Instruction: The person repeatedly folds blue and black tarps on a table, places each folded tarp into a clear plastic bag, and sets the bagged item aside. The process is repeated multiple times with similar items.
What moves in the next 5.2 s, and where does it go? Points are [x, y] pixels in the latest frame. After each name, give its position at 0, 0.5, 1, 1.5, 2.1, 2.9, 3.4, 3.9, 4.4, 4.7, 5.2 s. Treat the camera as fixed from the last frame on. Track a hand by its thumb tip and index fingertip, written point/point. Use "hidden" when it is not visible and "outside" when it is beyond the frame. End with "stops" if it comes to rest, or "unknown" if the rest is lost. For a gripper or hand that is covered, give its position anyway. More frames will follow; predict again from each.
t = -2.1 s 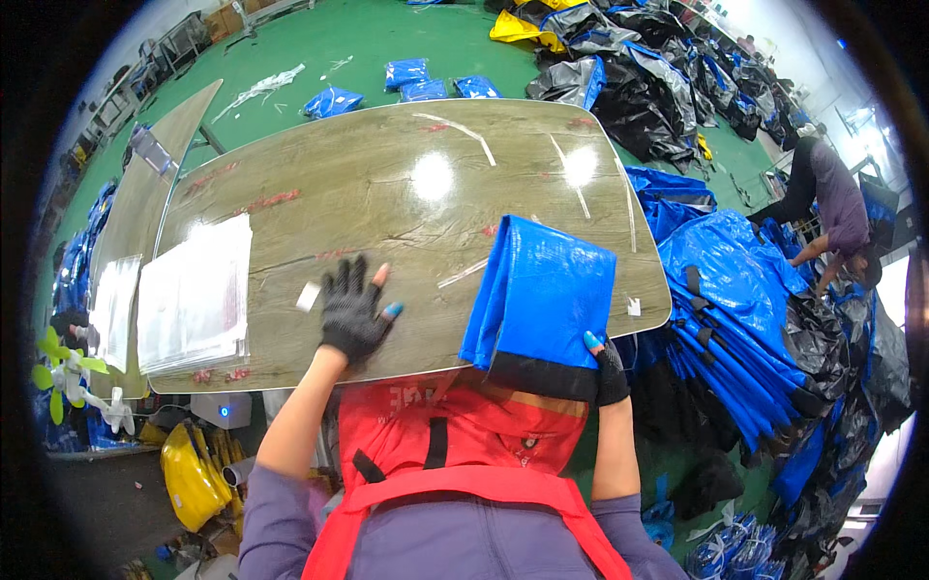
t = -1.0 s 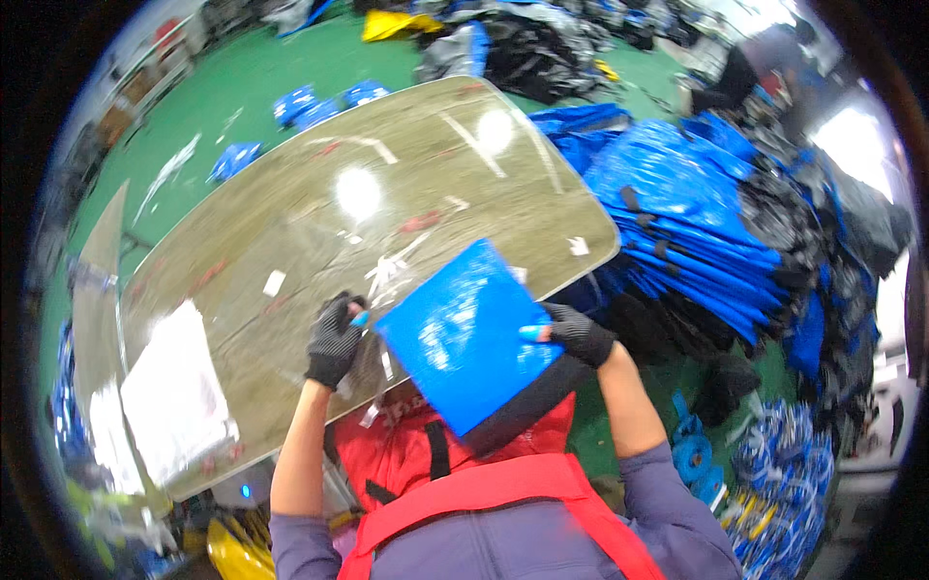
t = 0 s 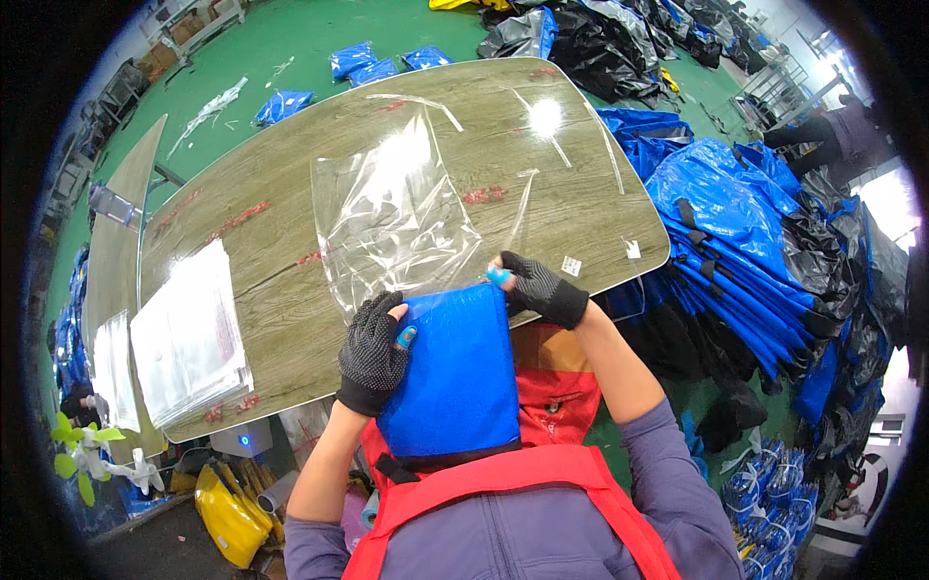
folded blue and black tarp: [447, 377] [452, 375] [456, 370] [457, 370] [458, 370] [463, 370] [468, 369] [463, 366] [456, 376] stops
clear plastic bag: [395, 225] [391, 229] [391, 223] [411, 221] [409, 220] [422, 220] [434, 216] [444, 226] [449, 254] [439, 251] [449, 269]
left hand: [410, 329]/[404, 306] [412, 324]/[404, 294] [421, 304]/[413, 300] [424, 318]/[423, 303] [430, 311]/[426, 302] [434, 316]/[438, 298] [437, 318]/[446, 296] [445, 332]/[442, 323] [407, 352]/[395, 328] [399, 376]/[395, 358] [413, 413]/[404, 383]
right hand: [491, 279]/[483, 278] [474, 286]/[480, 278] [490, 258]/[481, 269] [516, 281]/[513, 279] [506, 284]/[500, 280] [515, 269]/[506, 274] [529, 272]/[520, 277] [561, 283]/[536, 287] [502, 362]/[500, 348] [508, 383]/[533, 393] [508, 395]/[504, 358]

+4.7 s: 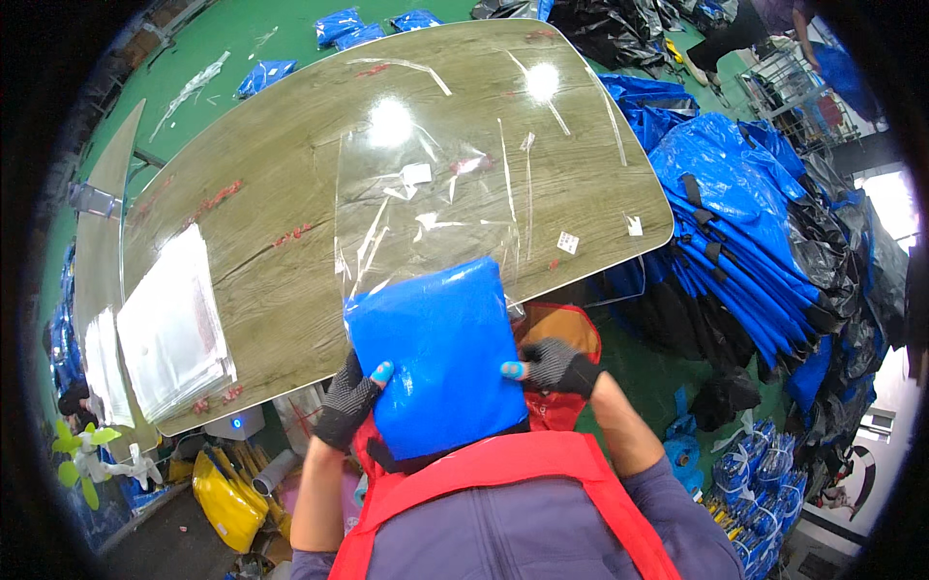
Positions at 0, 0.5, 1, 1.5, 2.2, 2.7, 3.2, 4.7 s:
folded blue and black tarp: [438, 360] [440, 354] [466, 350] [446, 361] [460, 365] [459, 360] [459, 362] [438, 366]
clear plastic bag: [424, 225] [434, 245] [446, 230] [420, 227] [451, 248] [457, 246] [448, 299] [437, 317]
left hand: [383, 361]/[379, 340] [399, 400]/[389, 367] [376, 360]/[375, 346] [386, 366]/[382, 328] [421, 390]/[413, 349] [370, 336]/[366, 317] [386, 416]/[386, 396] [383, 386]/[377, 352]
right hand: [498, 367]/[525, 375] [498, 383]/[494, 340] [510, 373]/[522, 340] [500, 332]/[495, 290] [518, 388]/[515, 360] [505, 311]/[496, 303] [510, 417]/[502, 387] [492, 386]/[477, 356]

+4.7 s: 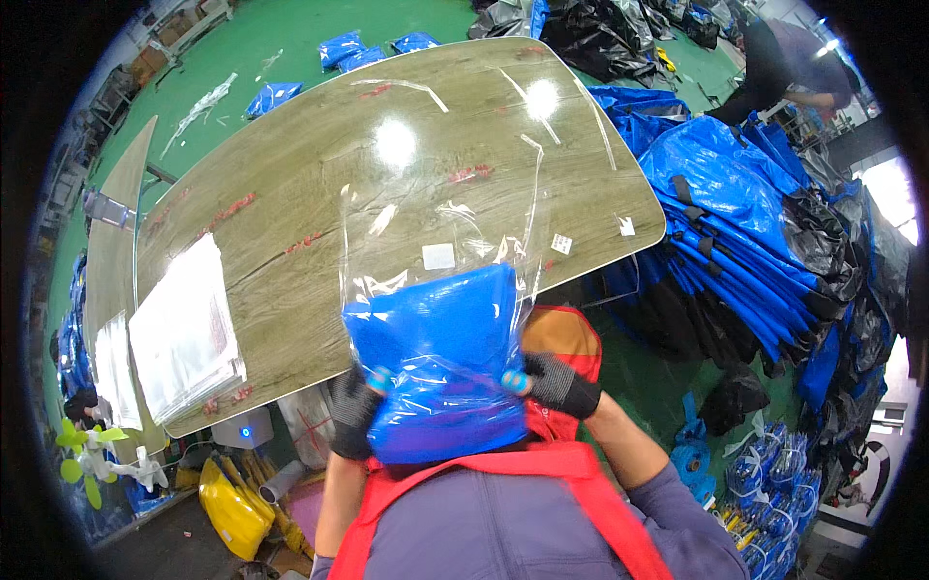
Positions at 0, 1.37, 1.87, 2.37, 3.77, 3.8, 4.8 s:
folded blue and black tarp: [440, 362] [440, 367] [442, 320] [446, 373] [424, 364] [424, 362] [388, 348]
clear plastic bag: [438, 316] [437, 364] [442, 339] [447, 385] [424, 368] [424, 366] [388, 348]
left hand: [387, 380]/[382, 352] [389, 397]/[395, 376] [361, 336]/[324, 276] [382, 348]/[368, 311] [337, 300]/[345, 303] [333, 299]/[341, 302] [315, 297]/[339, 292]
right hand: [492, 379]/[479, 354] [491, 380]/[481, 343] [505, 257]/[522, 199] [496, 296]/[498, 273] [486, 275]/[480, 269] [484, 273]/[479, 269] [458, 256]/[438, 246]

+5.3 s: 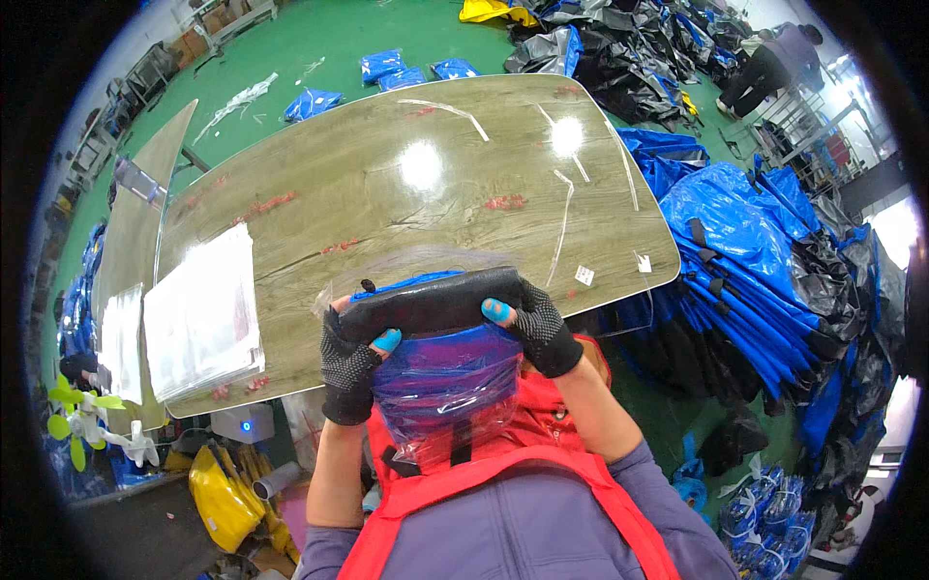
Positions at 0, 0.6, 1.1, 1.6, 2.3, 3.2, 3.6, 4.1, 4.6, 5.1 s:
folded blue and black tarp: [440, 348] [448, 270] [454, 268] [452, 367] [450, 363] [456, 377] [388, 176] hidden hidden hidden
clear plastic bag: [440, 360] [444, 279] [442, 212] [443, 341] [442, 333] [454, 361] [387, 164] hidden hidden hidden
blue and black tarp with handles: [743, 229] [743, 229] [743, 229] [743, 229] [743, 229] [743, 229] [791, 249] [523, 261] [421, 263] [457, 240]
left hand: [389, 329]/[367, 293] [232, 329]/[261, 250] [247, 181]/[279, 184] [350, 230]/[377, 237] [344, 231]/[363, 234] [409, 324]/[378, 281] [301, 192]/[306, 188] [360, 172]/[374, 173] [260, 252]/[248, 243] [533, 323]/[559, 294]
right hand: [486, 313]/[478, 281] [596, 220]/[563, 184] [579, 147]/[567, 138] [381, 234]/[385, 223] [490, 205]/[482, 213] [522, 295]/[523, 268] [722, 210]/[724, 215] [414, 467]/[394, 457] [583, 253]/[575, 237] [569, 80]/[573, 85]

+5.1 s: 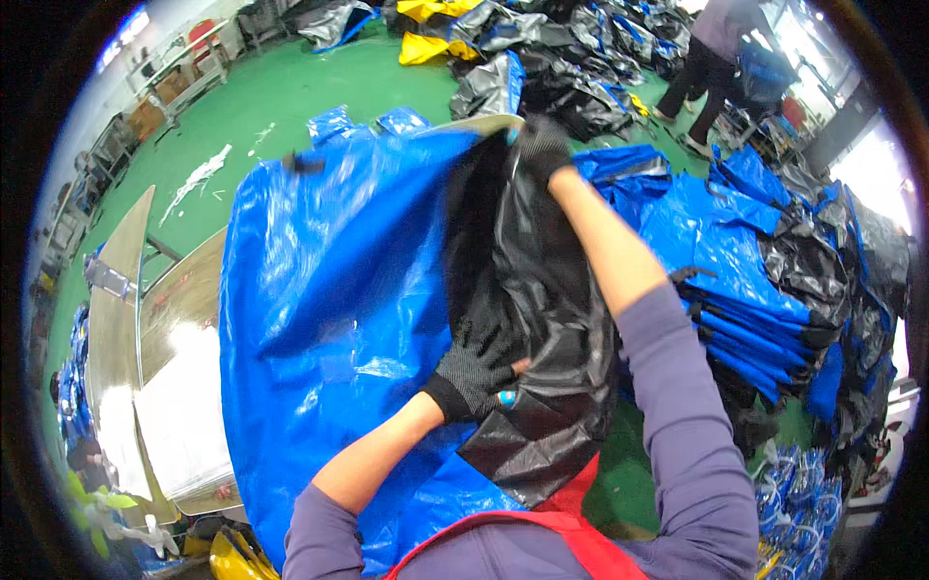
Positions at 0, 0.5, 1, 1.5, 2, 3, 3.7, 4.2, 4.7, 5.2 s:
blue and black tarp with handles: [414, 333] [436, 360] [433, 377] [417, 389] [382, 389] [390, 330] [397, 384] [419, 379] [432, 377] [452, 354]
left hand: [509, 392]/[531, 358] [513, 385]/[529, 363] [528, 427]/[546, 376] [387, 478]/[374, 449] [287, 538]/[276, 527] [339, 323]/[323, 282] [208, 366]/[210, 343] [302, 354]/[286, 324] [396, 338]/[392, 296] [415, 380]/[438, 349]
right hand: [506, 127]/[512, 130] [561, 394]/[585, 400] [661, 375]/[669, 374] [531, 310]/[551, 257] [549, 326]/[547, 270] [467, 280]/[460, 235] [478, 355]/[459, 340] [494, 286]/[484, 245] [506, 364]/[485, 312] [517, 306]/[523, 291]

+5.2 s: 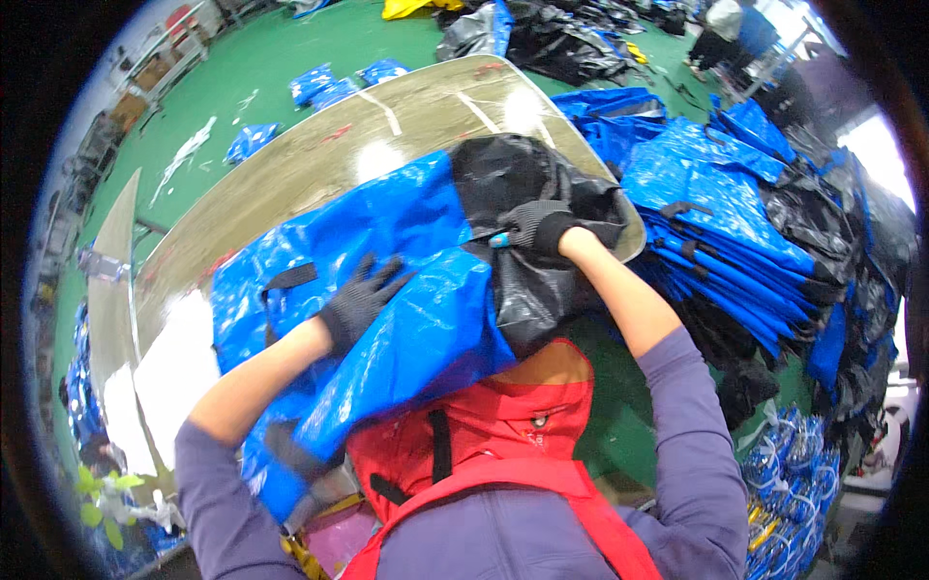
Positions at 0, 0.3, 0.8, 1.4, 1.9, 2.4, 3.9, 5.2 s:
blue and black tarp with handles: [421, 290] [403, 298] [393, 294] [426, 291] [440, 288] [436, 284] [428, 294] [384, 318]
left hand: [395, 323]/[416, 290] [254, 464]/[259, 438] [224, 411]/[183, 403] [374, 341]/[359, 285] [460, 279]/[480, 250] [436, 353]/[459, 322] [500, 288]/[475, 224] [407, 330]/[392, 277]
right hand: [496, 241]/[504, 227] [500, 241]/[514, 232] [512, 242]/[525, 232] [526, 254]/[534, 239] [531, 331]/[521, 289] [479, 225]/[487, 210] [521, 223]/[518, 188] [378, 354]/[378, 276]

